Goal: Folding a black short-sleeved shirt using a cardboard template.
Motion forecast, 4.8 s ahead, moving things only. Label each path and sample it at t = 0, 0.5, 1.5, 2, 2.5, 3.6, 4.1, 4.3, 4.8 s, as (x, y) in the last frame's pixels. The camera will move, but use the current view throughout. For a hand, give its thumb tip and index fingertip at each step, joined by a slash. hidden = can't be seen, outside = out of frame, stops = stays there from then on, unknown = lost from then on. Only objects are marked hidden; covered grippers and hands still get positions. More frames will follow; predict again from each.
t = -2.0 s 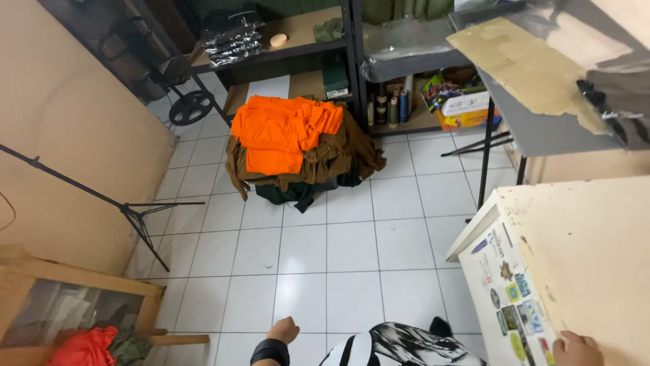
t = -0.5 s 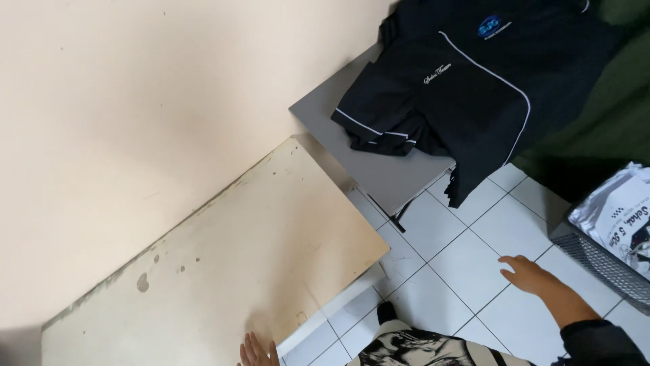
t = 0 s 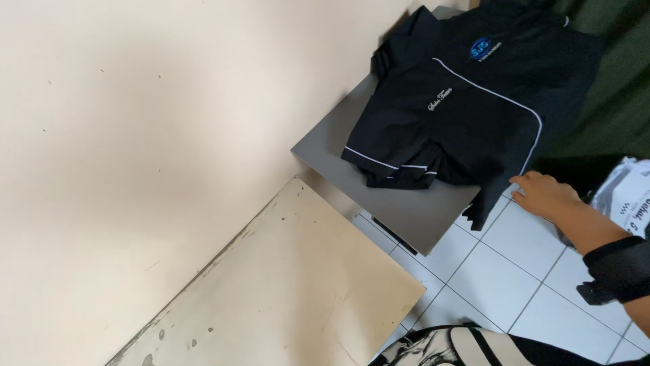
black short-sleeved shirt with blue SJG logo: (479, 102) (479, 102) (538, 75) (603, 9) (518, 172) (353, 247) (275, 289) (213, 356) (287, 292)
right hand: (517, 192)/(516, 177) (570, 63)/(574, 46) outside unknown

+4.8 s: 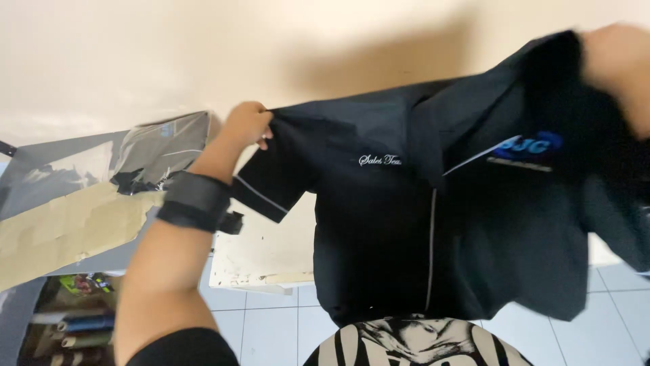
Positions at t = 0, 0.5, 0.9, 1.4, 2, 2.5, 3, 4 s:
black short-sleeved shirt with blue SJG logo: (439, 203) (409, 219) (409, 219) (393, 234) (396, 240) (402, 241) (406, 237) (409, 225)
left hand: (269, 118)/(271, 122) (350, 226)/(352, 222) (382, 240)/(385, 223) (384, 227)/(385, 215) (388, 215)/(388, 208) (398, 221)/(394, 216) (397, 217)/(392, 214) (397, 206)/(394, 203)
right hand: (522, 60)/(535, 65) (463, 234)/(459, 199) (449, 316)/(459, 282) (411, 261)/(395, 251) (407, 211)/(410, 210) (404, 213)/(403, 203) (403, 213)/(405, 201) (413, 198)/(417, 205)

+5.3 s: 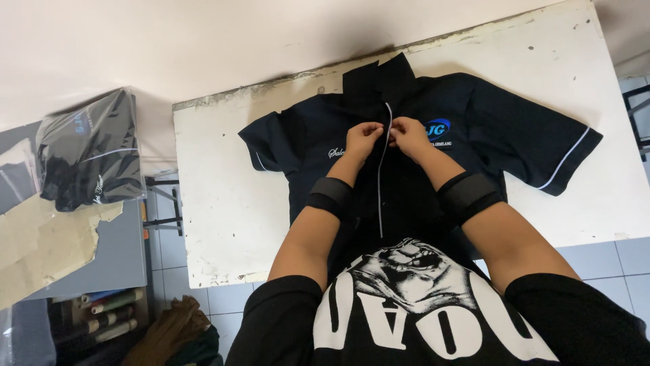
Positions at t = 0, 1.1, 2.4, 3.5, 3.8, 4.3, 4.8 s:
black short-sleeved shirt with blue SJG logo: (390, 171) (387, 176) (385, 177) (394, 184) (394, 192) (392, 174) (385, 164)
left hand: (382, 129)/(382, 126) (380, 137)/(376, 135) (381, 131)/(383, 134) (256, 174)/(251, 167) (227, 185)/(218, 173) (292, 212)/(287, 182) (296, 190)/(283, 159)
right hand: (389, 130)/(387, 127) (380, 140)/(384, 142) (384, 139)/(387, 134) (510, 141)/(507, 107) (511, 144)/(510, 113) (459, 196)/(461, 159) (448, 200)/(436, 158)

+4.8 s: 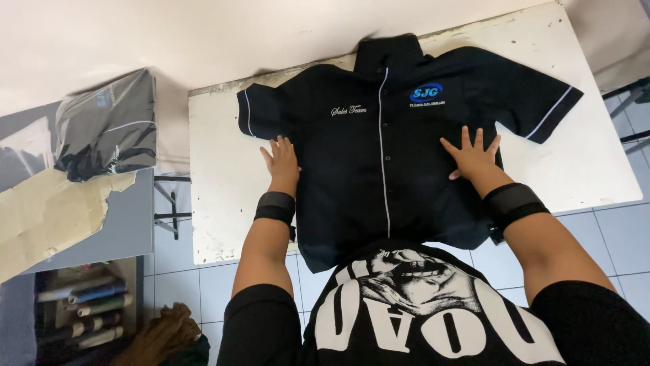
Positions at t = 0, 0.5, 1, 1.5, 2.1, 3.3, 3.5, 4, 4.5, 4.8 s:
black short-sleeved shirt with blue SJG logo: (390, 147) (393, 138) (391, 147) (391, 150) (387, 168) (392, 176) stops
left hand: (301, 173)/(291, 141) (329, 211)/(330, 164) (327, 229)/(327, 183) (322, 222)/(322, 206) (372, 115)/(374, 110) (387, 126)/(383, 122) (387, 125)/(384, 123) (382, 121)/(378, 120) (386, 120)/(383, 118) (386, 121)/(385, 121)
right hand: (450, 183)/(439, 143) (440, 202)/(433, 157) (442, 220)/(433, 175) (450, 219)/(444, 200) (384, 114)/(382, 109) (394, 118)/(404, 112) (395, 120)/(405, 116) (411, 139)/(415, 138) (392, 123)/(392, 126) (391, 123)/(392, 122)

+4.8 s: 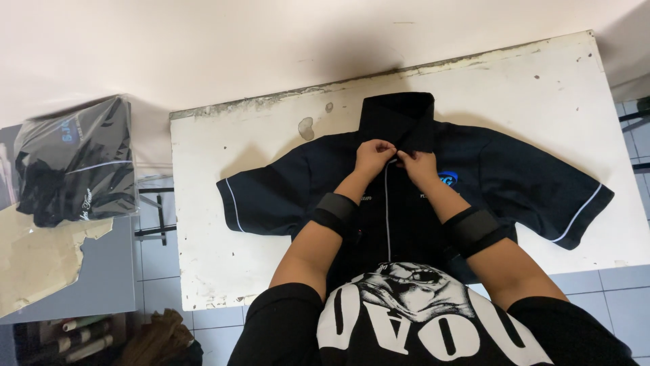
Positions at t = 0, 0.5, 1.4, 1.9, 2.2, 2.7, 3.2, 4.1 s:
left hand: (394, 149)/(392, 148) (391, 150)/(390, 149) (397, 157)/(387, 152) (394, 154)/(389, 153) (393, 147)/(390, 154) (400, 169)/(400, 156) (399, 168)/(405, 164) (395, 157)/(388, 153)

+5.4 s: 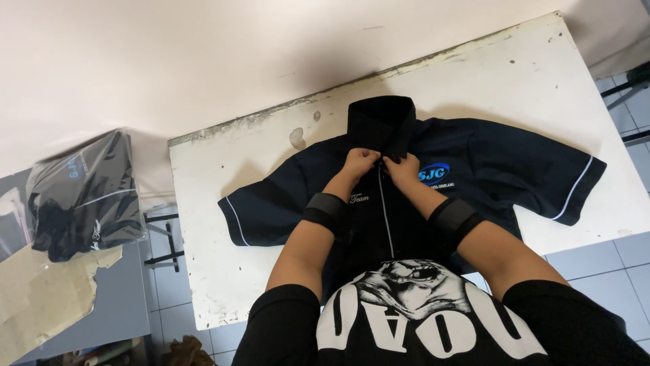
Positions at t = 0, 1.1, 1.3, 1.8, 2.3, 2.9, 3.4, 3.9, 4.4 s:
black short-sleeved shirt with blue SJG logo: (392, 204) (393, 211) (393, 210) (393, 212) (393, 210) (394, 214) (393, 213) (392, 210) (395, 224)
left hand: (380, 153)/(380, 156) (384, 158)/(379, 157) (389, 162)/(377, 163) (382, 157)/(375, 154) (381, 159)/(376, 159) (380, 155)/(373, 163) (382, 160)/(380, 154) (377, 161)/(377, 158) (324, 170)/(318, 158)
right hand: (384, 157)/(389, 151) (384, 162)/(386, 163) (384, 166)/(385, 161) (379, 164)/(382, 163) (382, 159)/(381, 164) (379, 161)/(385, 162) (387, 156)/(388, 161) (382, 163)/(384, 162) (453, 141)/(457, 122)

